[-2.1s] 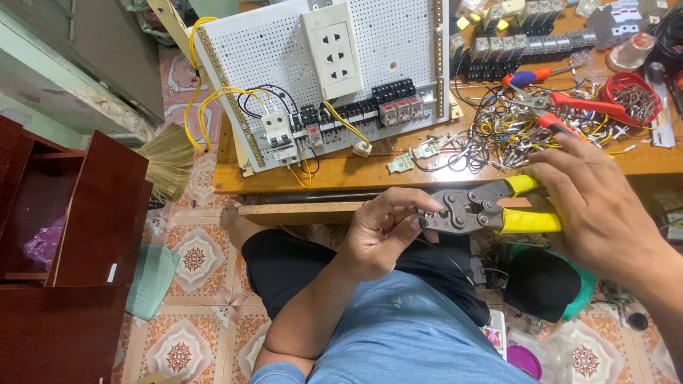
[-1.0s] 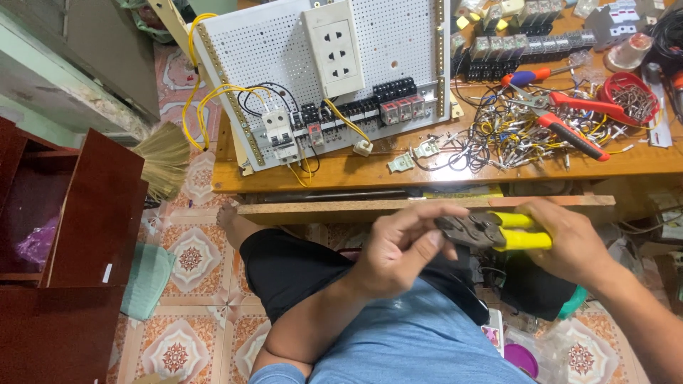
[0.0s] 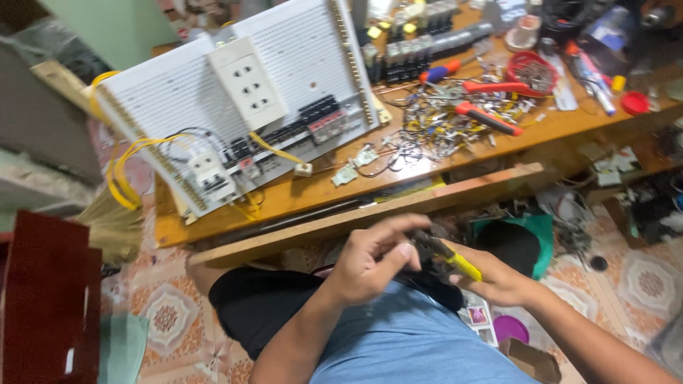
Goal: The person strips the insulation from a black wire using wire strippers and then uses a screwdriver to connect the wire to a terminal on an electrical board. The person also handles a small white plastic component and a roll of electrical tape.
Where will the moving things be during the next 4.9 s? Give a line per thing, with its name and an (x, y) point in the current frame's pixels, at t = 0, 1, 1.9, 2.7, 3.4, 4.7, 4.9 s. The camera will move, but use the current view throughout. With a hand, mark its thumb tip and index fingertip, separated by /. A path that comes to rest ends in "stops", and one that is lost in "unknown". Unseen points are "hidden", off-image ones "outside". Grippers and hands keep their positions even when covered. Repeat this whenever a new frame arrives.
yellow-handled crimping tool: (448, 256) (593, 97) (569, 112) stops
red-handled wire strippers: (472, 98) (472, 98) (472, 98) (472, 98) (301, 242) (163, 277) (161, 279)
short black wire: hidden (350, 272) (362, 263) (355, 261) hidden (132, 308) (136, 306)
left hand: (408, 245)/(431, 218) (338, 225)/(340, 221) (337, 211)/(340, 206) (331, 209)/(336, 201) (218, 233)/(221, 223) (133, 251)/(146, 254) (139, 248)/(153, 254)
right hand: (451, 277)/(430, 246) (591, 118)/(616, 100) (589, 124)/(613, 99) (473, 130)/(466, 77) (323, 264)/(291, 223) (181, 288)/(160, 271) (169, 296)/(173, 279)

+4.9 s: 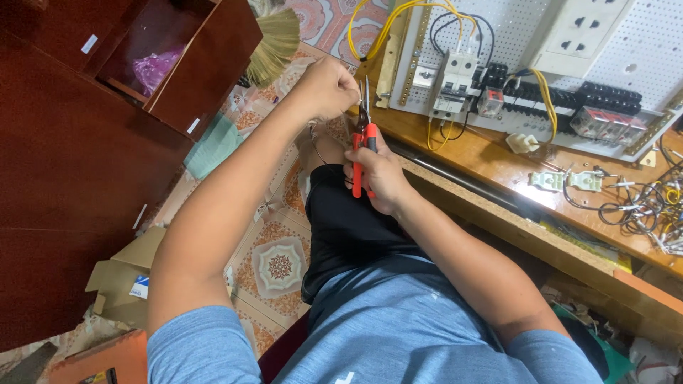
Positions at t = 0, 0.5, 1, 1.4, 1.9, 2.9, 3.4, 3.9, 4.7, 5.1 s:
red-handled wire strippers: (364, 139) (375, 137) (371, 140) (372, 137) (382, 142) outside outside stops
short black wire: (315, 139) (327, 153) (322, 140) (322, 143) (324, 137) (490, 245) (494, 250) (515, 253) (543, 247) (543, 253)
small white plastic component: (585, 181) (585, 181) (585, 181) (585, 181) (585, 181) (585, 181) (585, 181) (585, 181) (635, 190) (620, 181)
left hand: (353, 95)/(358, 109) (359, 95)/(356, 103) (362, 96)/(363, 103) (365, 102)/(365, 106) (365, 94)/(366, 97) (523, 205)/(525, 197) (514, 204)/(513, 188) (542, 203)/(543, 197) (577, 199)/(578, 186) (585, 205)/(585, 195)
right hand: (348, 155)/(359, 144) (353, 150)/(354, 122) (350, 155)/(351, 129) (348, 150)/(350, 125) (355, 157)/(355, 127) outside outside (618, 186)/(630, 175) (655, 194)/(663, 181) (651, 187)/(656, 184)

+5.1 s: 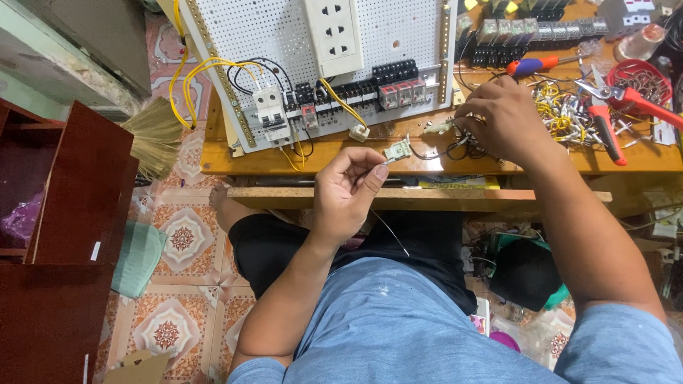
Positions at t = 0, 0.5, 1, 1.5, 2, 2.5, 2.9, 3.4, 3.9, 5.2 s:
short black wire: (380, 219) (390, 220) (406, 215) (402, 224) (402, 230) (411, 228) (405, 227) (390, 220) (393, 226) (411, 256)
small metal screw terminal: hidden hidden (459, 122) (435, 156) (432, 154) (441, 159) (427, 190) (420, 198) (427, 205) (428, 202)
left hand: (385, 167)/(383, 159) (406, 166)/(404, 161) (418, 157)/(417, 153) (418, 174)/(418, 169) (419, 176)/(417, 170) (421, 196)/(408, 160) (429, 191)/(428, 174) (423, 190)/(431, 190) (426, 202)/(430, 204) (429, 207)/(433, 200)
right hand: (461, 121)/(463, 117) (456, 130)/(459, 124) (467, 127)/(466, 120) (436, 160)/(440, 148) (437, 161)/(441, 148) (445, 163)/(447, 150) (428, 190)/(425, 184) (425, 202)/(422, 191) (433, 201)/(426, 203) (617, 187)/(633, 180)

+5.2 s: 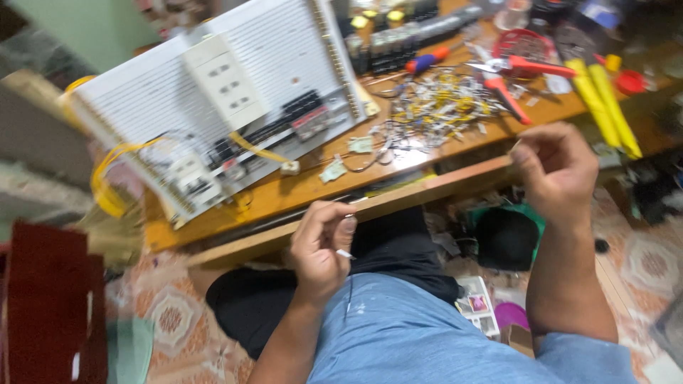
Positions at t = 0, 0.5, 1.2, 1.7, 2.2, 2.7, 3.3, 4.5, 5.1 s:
short black wire: (348, 272) (349, 251) (351, 258) (311, 255) (297, 250) (284, 261) (298, 265) (288, 260) (297, 265)
orange and blue screwdriver: (435, 57) (435, 57) (433, 55) (461, 27) (437, 173) (414, 195) (420, 194) (405, 188) (413, 185)
small metal screw terminal: (349, 217) (357, 216) (367, 215) (323, 212) (302, 216) (297, 233) (318, 234) (309, 227) (314, 232)
left hand: (350, 221)/(355, 213) (362, 209)/(368, 210) (371, 216)/(369, 212) (324, 211)/(324, 208) (309, 218)/(311, 211) (305, 231)/(305, 225) (314, 233)/(318, 227) (308, 226)/(306, 221) (317, 232)/(314, 225)
right hand: (515, 148)/(525, 138) (650, 53)/(661, 43) (456, 54)/(433, 42) (464, 33)/(461, 22) (433, 168)/(467, 148) (406, 197)/(449, 175) (448, 185)/(458, 171) (416, 195)/(436, 149) (431, 169)/(436, 145)

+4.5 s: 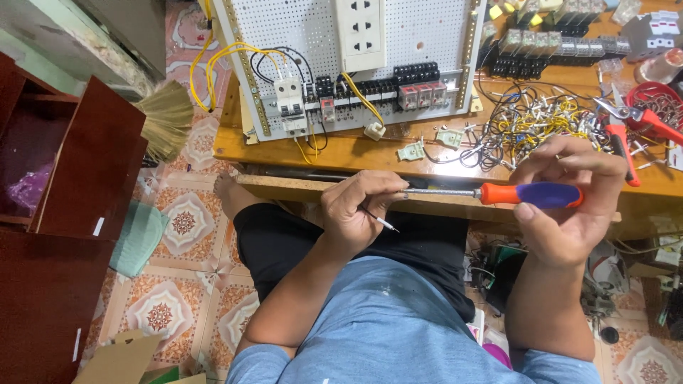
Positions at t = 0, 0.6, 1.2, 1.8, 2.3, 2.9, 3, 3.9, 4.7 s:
short black wire: (369, 214) (377, 223) (377, 226) (411, 247) (408, 192) (409, 214) (409, 214) (416, 207) (419, 212)
orange and blue screwdriver: (510, 194) (501, 191) (538, 194) (480, 257) (527, 211) (514, 207) (512, 207) (509, 209) (515, 209)
small metal screw terminal: (403, 192) (407, 198) (410, 201) (452, 242) (477, 200) (449, 204) (449, 204) (446, 210) (448, 212)
left hand: (403, 190)/(403, 185) (410, 200)/(409, 192) (409, 202)/(412, 194) (456, 236)/(458, 228) (440, 215)/(437, 179) (440, 200)/(450, 193) (441, 202)/(449, 194) (436, 208)/(440, 198) (444, 213)/(445, 203)
right hand: (522, 206)/(573, 168) (551, 187)/(564, 164) (572, 192)/(611, 166) (451, 238)/(443, 236) (482, 201)/(485, 195) (460, 206)/(459, 202) (459, 207)/(458, 203) (456, 211)/(456, 211) (457, 215)/(457, 214)

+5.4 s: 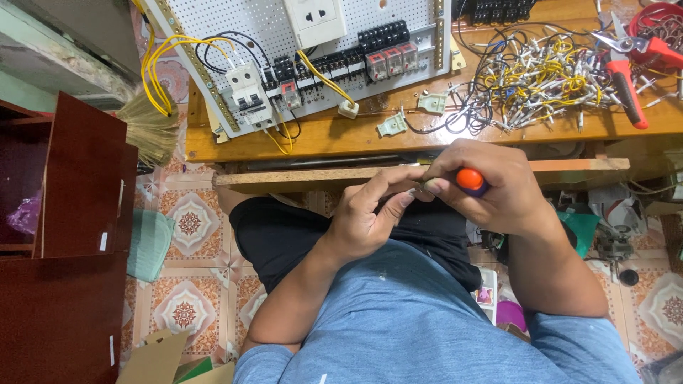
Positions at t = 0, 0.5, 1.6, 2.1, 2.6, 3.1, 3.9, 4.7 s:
short black wire: (391, 199) (392, 201) (350, 177) (344, 179) (341, 180) (345, 182) (352, 176) (346, 173)
orange and blue screwdriver: (471, 182) (459, 170) (498, 196) (459, 216) (442, 211) (455, 190) (459, 185) (460, 184)
small metal screw terminal: (418, 187) (411, 189) (355, 161) (352, 162) (345, 159) (351, 160) (357, 154) (354, 153)
left hand: (412, 188)/(427, 166) (412, 197)/(423, 161) (357, 171)/(358, 139) (355, 171)/(351, 141) (348, 168)/(345, 139) (352, 166)/(351, 139) (357, 160)/(354, 133) (358, 164)/(351, 127)
right hand: (427, 179)/(427, 181) (417, 178)/(422, 175) (516, 259)/(517, 190) (487, 288)/(487, 225) (439, 244)/(465, 228) (460, 204)/(491, 181) (464, 195)/(490, 173) (466, 197)/(482, 180)

